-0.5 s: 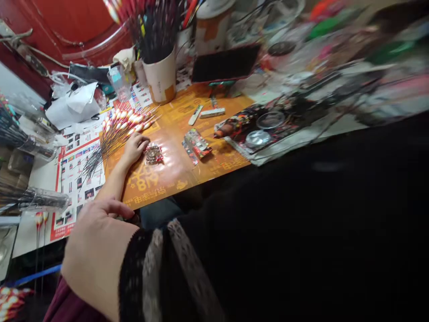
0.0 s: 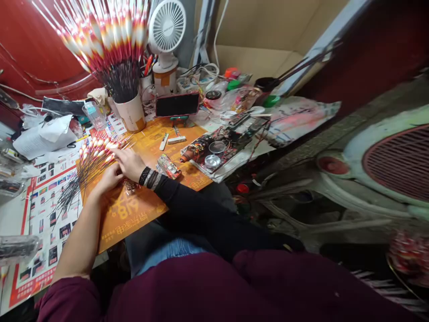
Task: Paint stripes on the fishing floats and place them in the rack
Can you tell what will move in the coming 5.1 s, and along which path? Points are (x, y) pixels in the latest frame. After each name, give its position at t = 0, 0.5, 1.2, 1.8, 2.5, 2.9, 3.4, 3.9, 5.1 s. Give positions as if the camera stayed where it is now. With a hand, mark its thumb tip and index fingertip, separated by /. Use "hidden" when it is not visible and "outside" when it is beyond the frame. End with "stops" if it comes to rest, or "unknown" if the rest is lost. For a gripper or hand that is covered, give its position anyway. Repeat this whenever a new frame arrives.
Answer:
small clear bag of metal bits: (131, 187) (131, 187) (123, 176) (125, 178) (127, 177) (131, 175) (127, 168) (131, 173) (135, 169)
left hand: (126, 171)/(125, 170) (126, 170)/(127, 170) (116, 166)/(117, 162) (120, 166)/(123, 163) (123, 167)/(121, 167) (120, 163)/(120, 170) (122, 161)/(122, 166) (123, 164)/(120, 169) (124, 163)/(121, 169)
right hand: (118, 159)/(109, 150) (134, 165)/(131, 160) (131, 166)/(124, 157) (131, 168)/(123, 161) (124, 164)/(123, 165) (124, 163)/(122, 165) (125, 160)/(124, 159) (121, 156)/(126, 161) (123, 156)/(122, 155)

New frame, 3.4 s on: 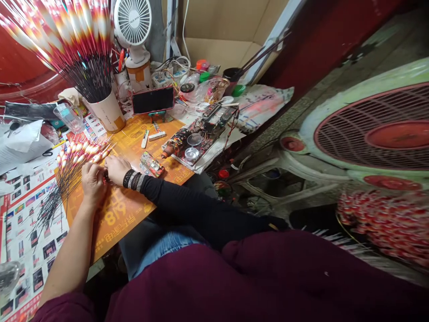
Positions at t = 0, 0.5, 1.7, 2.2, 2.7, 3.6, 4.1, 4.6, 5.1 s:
small clear bag of metal bits: (106, 176) (111, 181) (115, 176) (106, 190) (100, 192) (89, 183) (80, 182) (92, 180) (95, 181)
left hand: (104, 168)/(104, 172) (105, 170)/(104, 176) (107, 169)/(104, 176) (103, 172)/(101, 177) (97, 169)/(94, 176) (79, 166)/(78, 175) (69, 163)/(72, 173) (96, 173)/(87, 176) (100, 176)/(91, 178)
right hand: (107, 166)/(107, 165) (102, 163)/(109, 166) (105, 162)/(105, 161) (101, 182)/(107, 181) (100, 181)/(107, 183) (93, 189)/(102, 188) (96, 178)/(103, 180) (100, 166)/(105, 171) (103, 170)/(102, 165)

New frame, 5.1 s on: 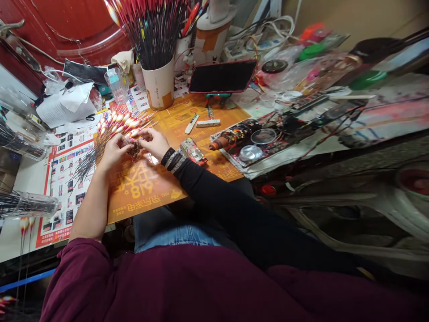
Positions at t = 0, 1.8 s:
small clear bag of metal bits: (133, 148) (64, 125)
left hand: (134, 146)/(125, 146) (92, 116)/(84, 117)
right hand: (138, 141)/(138, 136) (206, 226)/(193, 216)

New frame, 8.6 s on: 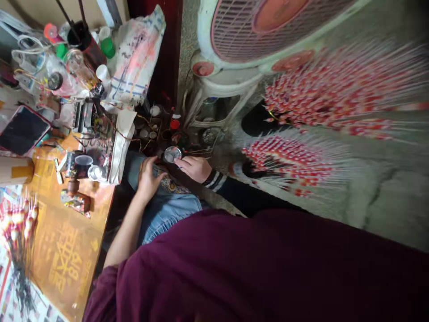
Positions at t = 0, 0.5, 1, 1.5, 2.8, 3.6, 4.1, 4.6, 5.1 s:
small clear plastic cup: (172, 155) (164, 164) (169, 155) (170, 158) (169, 161) stops
thin blue paintbrush: hidden (196, 172) (199, 169) (202, 166) (208, 164) (198, 167) (202, 168) (208, 162) (207, 165)
left hand: (164, 173)/(158, 159) (168, 170)/(158, 150) (168, 159)/(169, 141) (171, 162)/(171, 145) (165, 165)/(169, 148) stops
right hand: (179, 165)/(174, 162) (207, 167)/(200, 165) unknown

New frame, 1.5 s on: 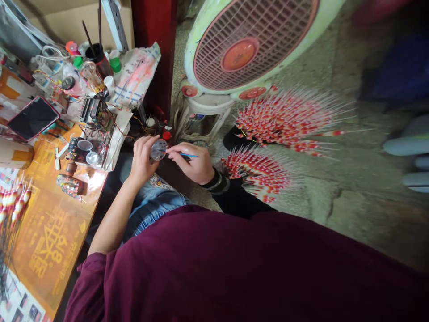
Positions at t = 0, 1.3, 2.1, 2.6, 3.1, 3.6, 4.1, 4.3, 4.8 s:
left hand: (159, 154)/(159, 137) (154, 156)/(158, 141) (154, 156)/(157, 141) (154, 157)/(158, 140) (152, 157)/(156, 141) (153, 158)/(157, 142) (151, 158)/(155, 142) (151, 159)/(155, 141) (155, 158)/(158, 143)
right hand: (173, 153)/(167, 153) (180, 150)/(173, 151) (171, 155)/(165, 155) (174, 156)/(167, 156) (179, 151)/(172, 150) (180, 152)/(172, 152) (181, 152)/(174, 151) (182, 152)/(174, 152) (172, 157)/(165, 155)

